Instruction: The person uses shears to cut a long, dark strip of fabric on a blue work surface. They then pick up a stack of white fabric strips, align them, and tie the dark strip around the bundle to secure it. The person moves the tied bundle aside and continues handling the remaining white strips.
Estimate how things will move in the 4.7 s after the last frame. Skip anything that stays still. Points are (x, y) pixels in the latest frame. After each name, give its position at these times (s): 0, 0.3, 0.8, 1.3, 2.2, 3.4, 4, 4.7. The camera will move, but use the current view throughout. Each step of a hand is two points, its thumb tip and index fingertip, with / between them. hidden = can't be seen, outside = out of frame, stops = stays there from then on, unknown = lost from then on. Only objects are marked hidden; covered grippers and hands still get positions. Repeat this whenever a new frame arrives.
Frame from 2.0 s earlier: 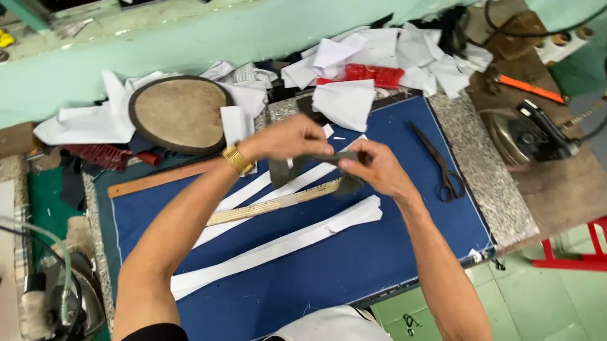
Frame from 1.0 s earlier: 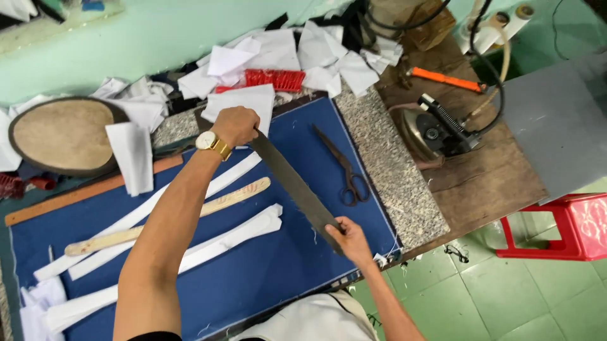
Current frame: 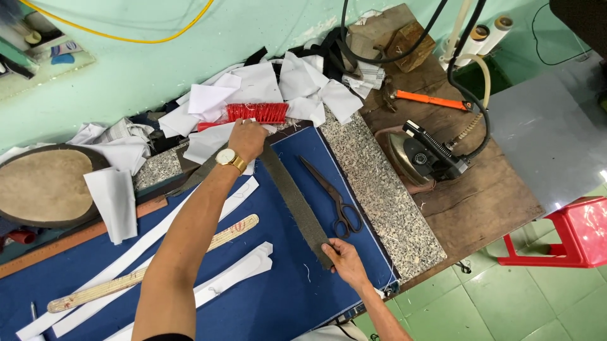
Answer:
wide dark olive fabric strip: (279, 174) (273, 175) (277, 176) (165, 74) (203, 101) stops
narrow dark fabric strip: hidden hidden hidden hidden (335, 141) (284, 243) (286, 226) (306, 197)
left hand: (256, 140)/(261, 142) (248, 139)/(248, 141) (255, 141)/(256, 144) (118, 15)/(121, 7) (282, 203)/(285, 200) (219, 246)/(225, 240) (246, 192)/(239, 182) (310, 225)/(304, 224)
right hand: (323, 246)/(318, 249) (327, 246)/(323, 248) (346, 194)/(346, 190) (347, 91)/(345, 81) (357, 142)/(355, 134) (388, 226)/(384, 221) (359, 281)/(359, 283) (331, 276)/(333, 265)

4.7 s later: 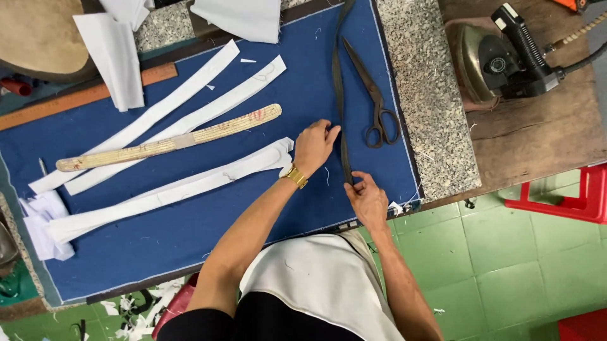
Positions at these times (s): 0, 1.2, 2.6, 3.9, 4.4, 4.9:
narrow dark fabric strip: (340, 95) (343, 102) (317, 93) (322, 108) stops
large black tailor's shears: (374, 95) (374, 95) (377, 198) (363, 197) stops
left hand: (339, 128)/(330, 127) (342, 129)/(334, 127) (331, 135)/(332, 101) (337, 148)/(339, 110) (339, 149)/(340, 110) (342, 152)/(342, 113)
right hand: (349, 186)/(353, 175) (346, 186)/(349, 181) (385, 246)/(367, 205) (366, 247)/(361, 203) (367, 246)/(363, 203) (366, 242)/(365, 206)

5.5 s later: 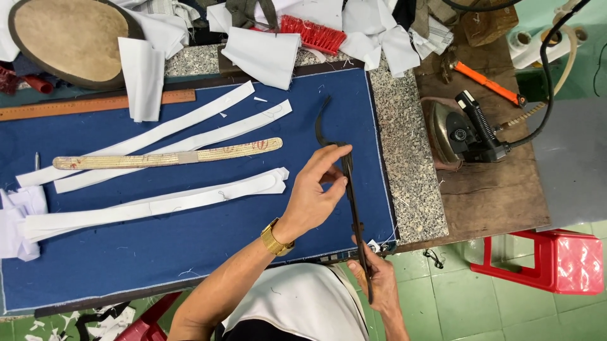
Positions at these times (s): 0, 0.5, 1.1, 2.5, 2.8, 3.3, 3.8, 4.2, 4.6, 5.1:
narrow dark fabric strip: (330, 144) (335, 136) (339, 142) (341, 138) (341, 141) (340, 142) (336, 131) (339, 134) (341, 135) (341, 143)
large black tailor's shears: (358, 227) (361, 228) (364, 225) (366, 223) stops
left hand: (343, 178)/(351, 149) (340, 163)/(346, 139) (345, 175)/(351, 146) (343, 170)/(346, 142) (344, 176)/(347, 146) (346, 177)/(350, 148) (339, 164)/(342, 138) (343, 173)/(344, 141) (345, 176)/(346, 144) (340, 163)/(343, 136)
right hand: (350, 263)/(354, 237) (354, 266)/(359, 238) (357, 266)/(362, 232) (357, 261)/(365, 233) (358, 260)/(368, 228) (359, 257)/(367, 230) (359, 259)/(367, 233) (360, 256)/(368, 226) (360, 254)/(370, 229) (361, 257)/(366, 231)

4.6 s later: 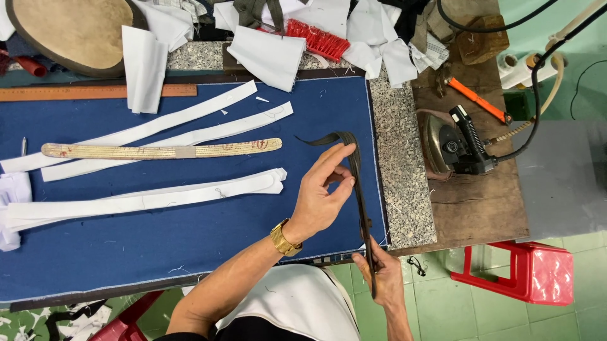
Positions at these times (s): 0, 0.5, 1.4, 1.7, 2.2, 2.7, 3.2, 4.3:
narrow dark fabric strip: (348, 139) (348, 147) (348, 138) (357, 137) (388, 139) (385, 140) (363, 141) (368, 154)
large black tailor's shears: (365, 224) (363, 226) (365, 222) (370, 221) (384, 222) (382, 222) (370, 226) (369, 220)
left hand: (350, 179)/(353, 148) (345, 166)/(350, 140) (348, 175)/(351, 144) (360, 173)/(368, 145) (375, 166)/(402, 158) (371, 165)/(395, 155) (363, 165)/(374, 146) (363, 176)/(372, 138)
right hand: (355, 257)/(365, 234) (356, 260)/(361, 235) (356, 255)/(362, 231) (359, 255)/(365, 231) (369, 258)/(374, 237) (368, 258)/(373, 237) (359, 262)/(366, 238) (358, 257)/(367, 229)

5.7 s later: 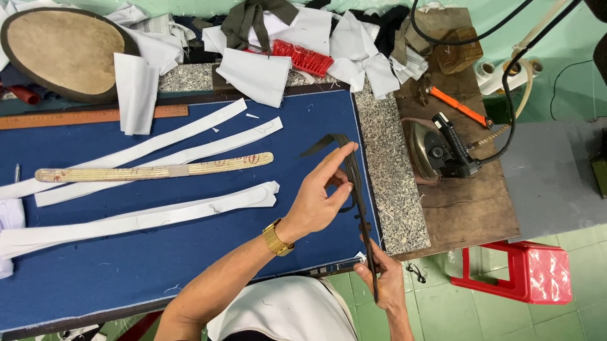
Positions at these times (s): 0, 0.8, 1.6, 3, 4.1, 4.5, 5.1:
left hand: (349, 184)/(353, 145) (342, 168)/(346, 136) (346, 187)/(352, 142) (347, 184)/(352, 138) (332, 166)/(339, 127) (336, 174)/(341, 131) (342, 180)/(348, 135)

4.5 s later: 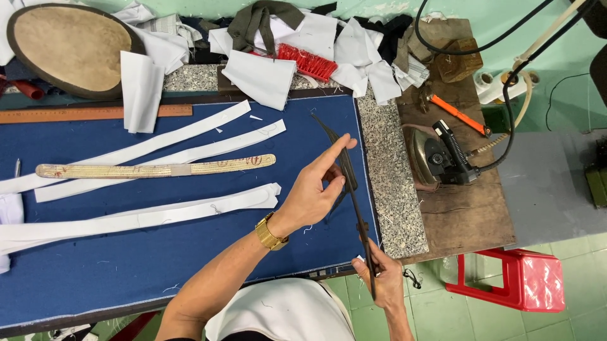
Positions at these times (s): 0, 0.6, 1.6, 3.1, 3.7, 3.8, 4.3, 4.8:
narrow dark fabric strip: (346, 171) (348, 173) (343, 170) (341, 177) (345, 185) (345, 185) (340, 184) (337, 186)
left hand: (341, 178)/(348, 135) (346, 183)/(354, 139) (342, 173)/(344, 128) (340, 167)/(341, 125) (345, 173)/(349, 130) (345, 173)/(348, 129) (343, 158)/(347, 152) (339, 158)/(344, 161)

